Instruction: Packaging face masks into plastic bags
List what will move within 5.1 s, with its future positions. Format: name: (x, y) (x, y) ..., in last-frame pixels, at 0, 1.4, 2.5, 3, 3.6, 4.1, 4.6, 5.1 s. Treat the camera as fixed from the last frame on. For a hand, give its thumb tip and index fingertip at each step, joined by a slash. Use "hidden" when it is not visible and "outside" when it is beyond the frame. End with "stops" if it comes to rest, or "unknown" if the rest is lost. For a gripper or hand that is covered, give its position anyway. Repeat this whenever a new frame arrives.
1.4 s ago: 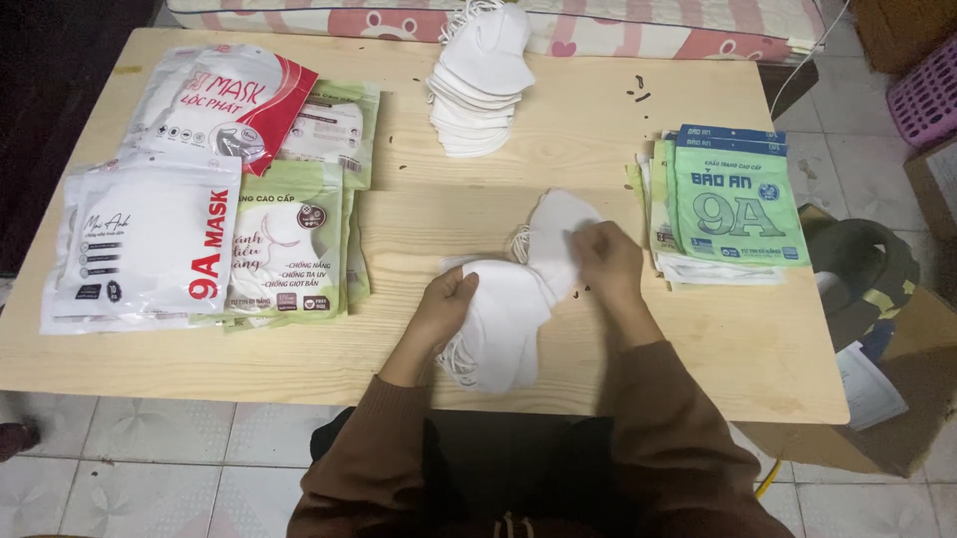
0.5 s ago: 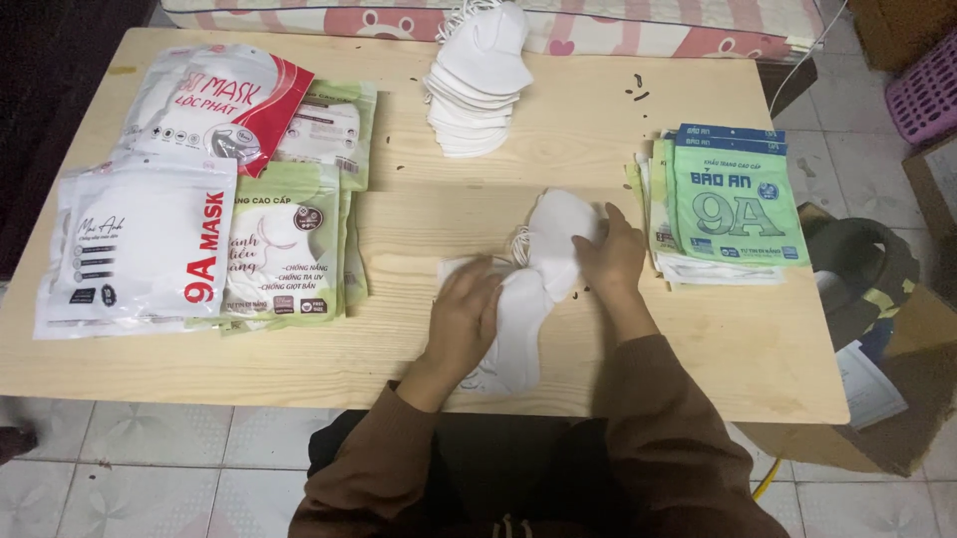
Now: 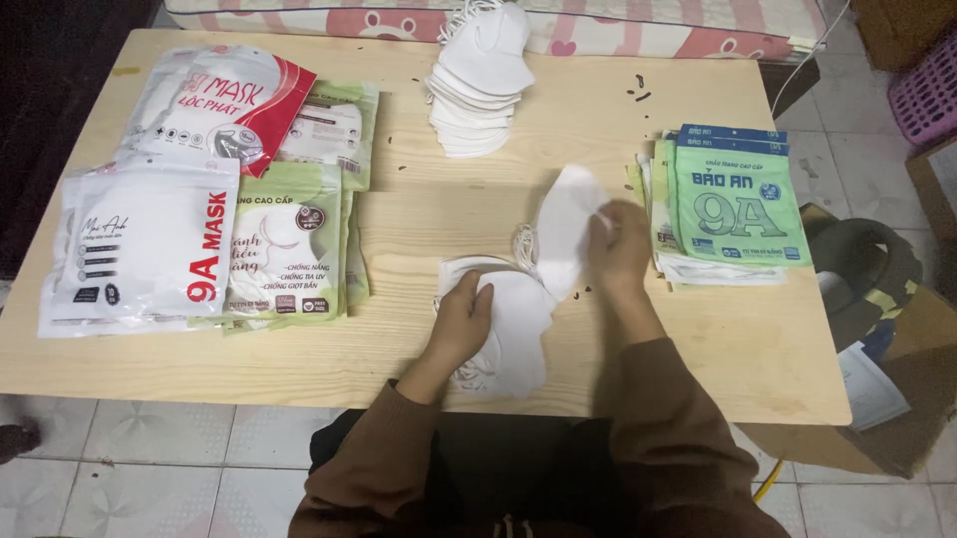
white face mask: (570, 221) (509, 313) hidden hidden hidden hidden hidden hidden
white face mask: hidden (563, 235) (521, 283) (508, 304) stops
left hand: (486, 287)/(492, 284) (478, 269)/(495, 270) (467, 263)/(489, 270) (472, 263)/(491, 266) (475, 266)/(493, 266) stops
right hand: (597, 218)/(600, 212) (576, 238)/(602, 212) (539, 252)/(539, 251) (536, 250)/(538, 250) (573, 237)/(604, 205) (604, 222)/(604, 217) (578, 236)/(602, 205) (613, 209)/(618, 202)

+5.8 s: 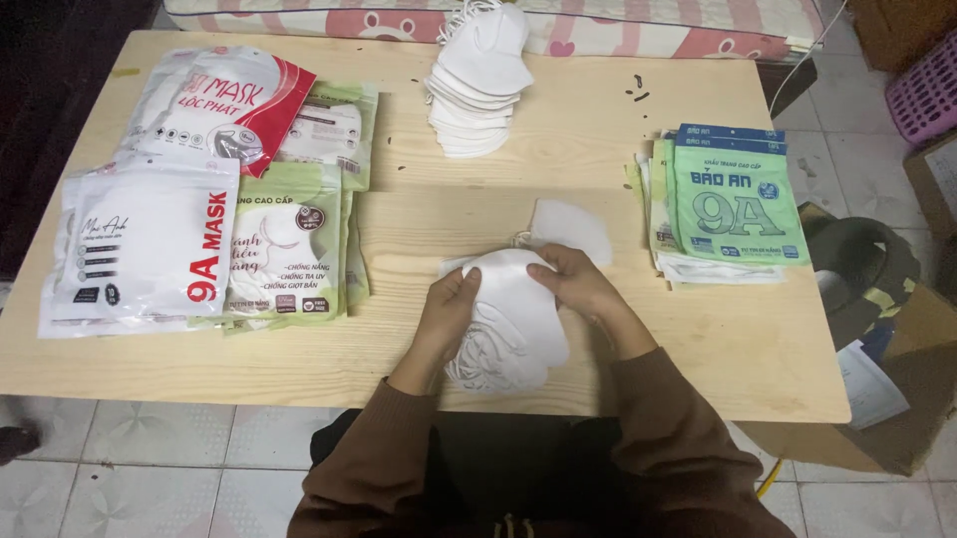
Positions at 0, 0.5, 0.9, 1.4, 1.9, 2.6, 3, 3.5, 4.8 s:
white face mask: (571, 230) (561, 237) (570, 236) (533, 283) (521, 298) (521, 304) (520, 305) hidden hidden
white face mask: hidden hidden hidden (573, 225) (573, 225) (564, 234) (563, 236) (555, 287) (525, 314)
left hand: (475, 265)/(495, 272) (477, 268)/(495, 271) (476, 271)/(494, 273) (471, 267)/(490, 270) (473, 266)/(491, 270) (477, 270)/(493, 272) (478, 270)/(495, 273) (475, 268)/(494, 274) (491, 292)/(503, 278)
right hand: (527, 263)/(526, 258) (570, 241)/(605, 210) (591, 223)/(606, 207) (548, 254)/(550, 242) (533, 263)/(536, 257) (579, 245)/(606, 213) (599, 221)/(601, 219) (577, 234)/(574, 227) (590, 235)/(598, 228)

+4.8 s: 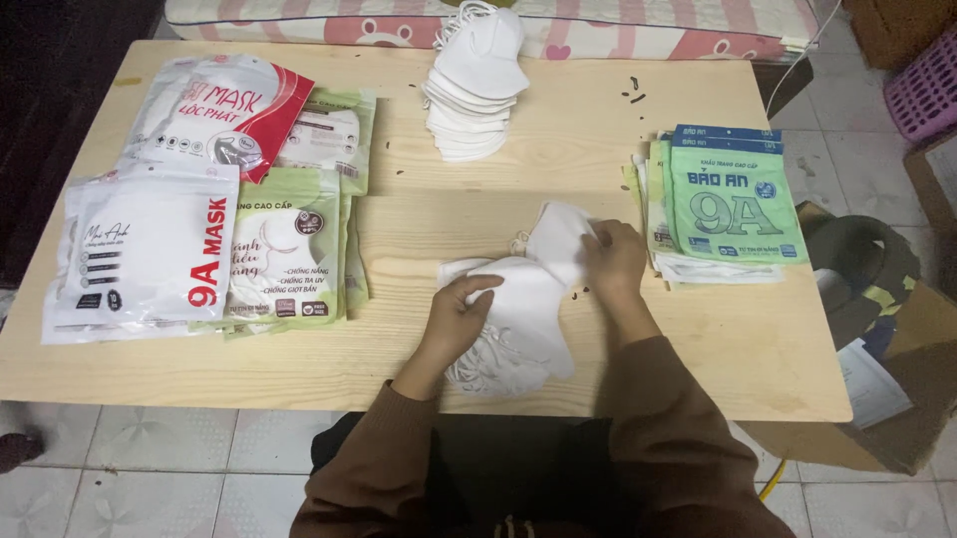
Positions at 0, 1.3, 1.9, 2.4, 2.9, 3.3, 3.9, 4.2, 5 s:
stack of white face masks: (511, 321) (503, 322) (511, 319) (515, 317) (519, 317) (524, 324) (515, 325) (526, 324) (364, 274)
white face mask: (561, 241) (531, 288) (523, 314) (525, 305) (530, 308) (535, 311) (525, 308) hidden hidden
white face mask: hidden (568, 223) (568, 223) (560, 236) (565, 232) (572, 240) (619, 247) (539, 318) hidden
left hand: (489, 293)/(502, 279) (478, 277)/(491, 284) (484, 275)/(492, 285) (491, 282)/(494, 277) (489, 279)/(501, 270) (493, 283)/(502, 276) (481, 284)/(492, 276) (482, 277)/(495, 270) (304, 269)/(316, 253)
right hand: (588, 236)/(596, 228) (557, 250)/(555, 239) (537, 265)/(533, 256) (569, 242)/(604, 214) (575, 240)/(579, 226) (582, 243)/(600, 218) (641, 228)/(654, 217) (553, 283)/(555, 259) (461, 408)/(436, 376)

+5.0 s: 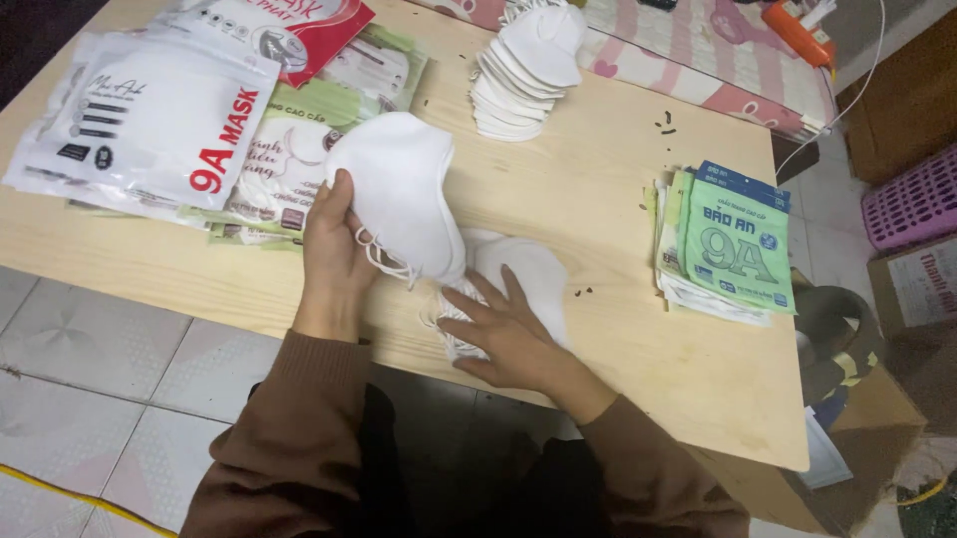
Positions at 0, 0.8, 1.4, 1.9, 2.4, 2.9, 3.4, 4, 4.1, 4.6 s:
stack of white face masks: (401, 194) (458, 274) (482, 305) (498, 305) (497, 301) (490, 303) (481, 301) (496, 304) stops
loose pile of white face masks: (516, 291) (520, 212) (545, 199) stops
white face mask: hidden hidden hidden hidden hidden (575, 246) (541, 326) (500, 303) stops
left hand: (346, 169)/(359, 159) (447, 235)/(459, 233) (478, 253)/(491, 256) (500, 247)/(512, 258) (498, 253)/(507, 251) (491, 256)/(494, 251) (488, 244)/(495, 245) (498, 252)/(504, 255) stops
right hand: (454, 359)/(439, 320) (532, 189)/(538, 167) (524, 274)/(519, 260) (525, 269)/(525, 255) (543, 246)/(541, 239) (586, 235)/(610, 213) (550, 269)/(555, 255) (578, 226)/(580, 221) (588, 219)/(606, 204) (606, 217)/(614, 214)

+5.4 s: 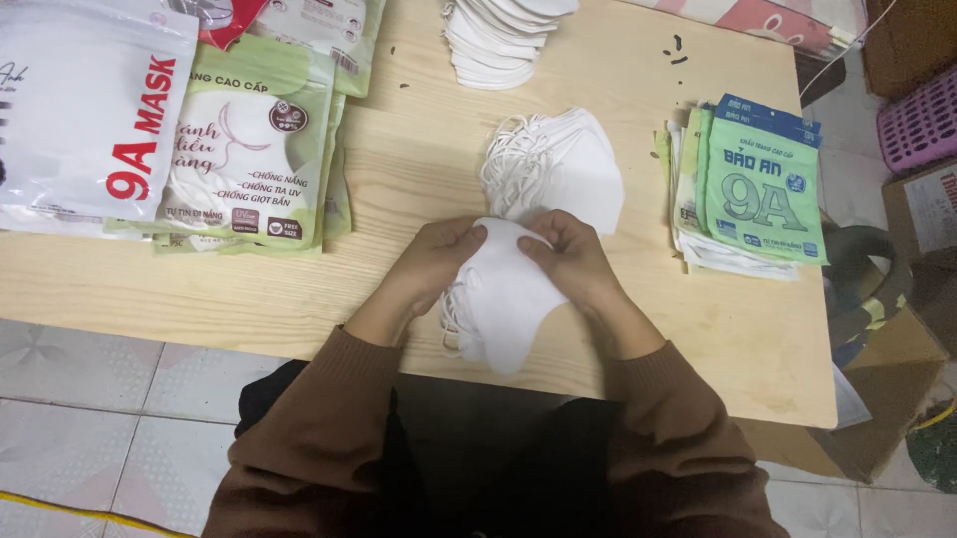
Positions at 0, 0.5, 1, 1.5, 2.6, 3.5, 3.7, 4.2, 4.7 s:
white face mask: hidden (575, 187) (578, 190) (531, 282) hidden hidden hidden hidden hidden
white face mask: hidden hidden hidden hidden (539, 296) (508, 289) (507, 289) hidden hidden
white face mask: hidden hidden hidden hidden hidden (571, 188) (573, 187) (528, 287) (506, 285)
right hand: (522, 241)/(529, 234) (592, 184)/(625, 159) (619, 169)/(622, 175) (569, 212)/(571, 208) (554, 232)/(552, 225) (587, 196)/(624, 167) (606, 184)/(625, 165) (548, 232)/(548, 219) (538, 233)/(537, 227)

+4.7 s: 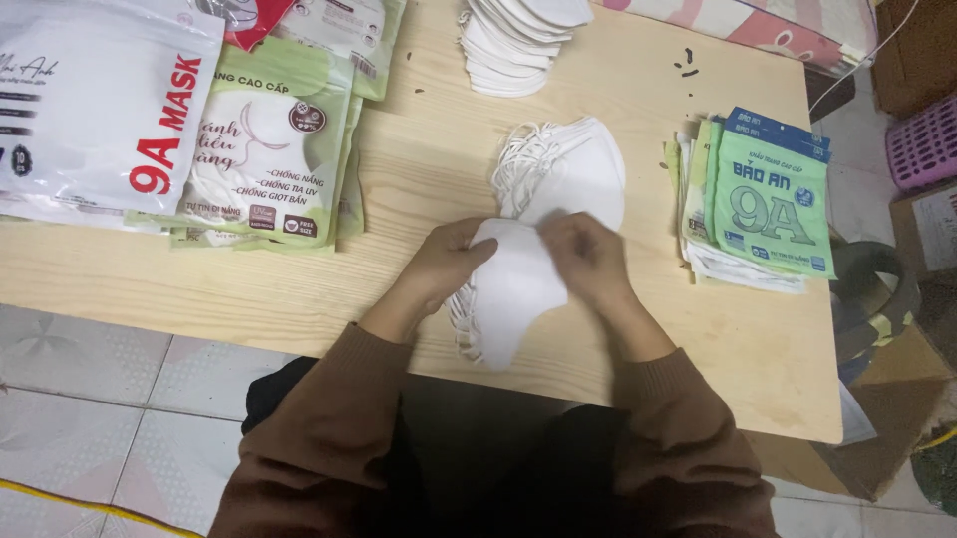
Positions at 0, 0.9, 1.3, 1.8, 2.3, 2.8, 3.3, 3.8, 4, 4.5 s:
stack of white face masks: (507, 288) (502, 292) (507, 287) (508, 286) (509, 288) (499, 290) (505, 285) (518, 292) (528, 257) (547, 245)
white face mask: hidden (594, 207) (518, 286) (515, 285) (517, 286) hidden hidden hidden hidden hidden
white face mask: hidden hidden hidden (575, 188) (584, 194) (550, 286) (512, 283) hidden hidden hidden
left hand: (506, 235)/(501, 225) (502, 233)/(502, 220) (492, 223)/(494, 218) (503, 237)/(501, 222) (504, 239)/(502, 223) (498, 234)/(500, 222) (500, 239)/(494, 213) (496, 220)/(500, 198) (478, 192)/(501, 213) (491, 211)/(499, 223)
right hand: (547, 235)/(547, 229) (629, 202)/(632, 198) (536, 247)/(538, 243) (591, 208)/(604, 195) (613, 196)/(629, 187) (565, 237)/(567, 226) (537, 244)/(537, 223) (556, 301)/(531, 249) (535, 278)/(543, 246) (524, 285)/(544, 250)

